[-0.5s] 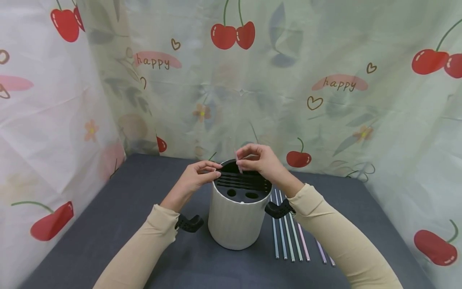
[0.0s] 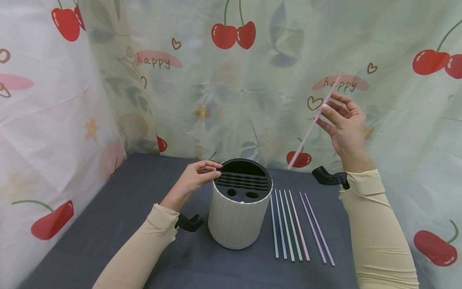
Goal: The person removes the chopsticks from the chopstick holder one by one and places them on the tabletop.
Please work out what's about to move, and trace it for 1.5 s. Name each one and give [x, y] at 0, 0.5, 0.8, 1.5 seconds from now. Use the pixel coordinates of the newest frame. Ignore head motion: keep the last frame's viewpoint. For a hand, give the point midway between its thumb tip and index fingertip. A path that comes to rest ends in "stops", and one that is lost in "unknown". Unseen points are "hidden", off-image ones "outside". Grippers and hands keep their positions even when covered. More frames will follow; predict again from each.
pink chopstick: [315, 120] [309, 202] [305, 218] [303, 222]
right hand: [318, 105] [303, 175] [297, 195] [295, 200]

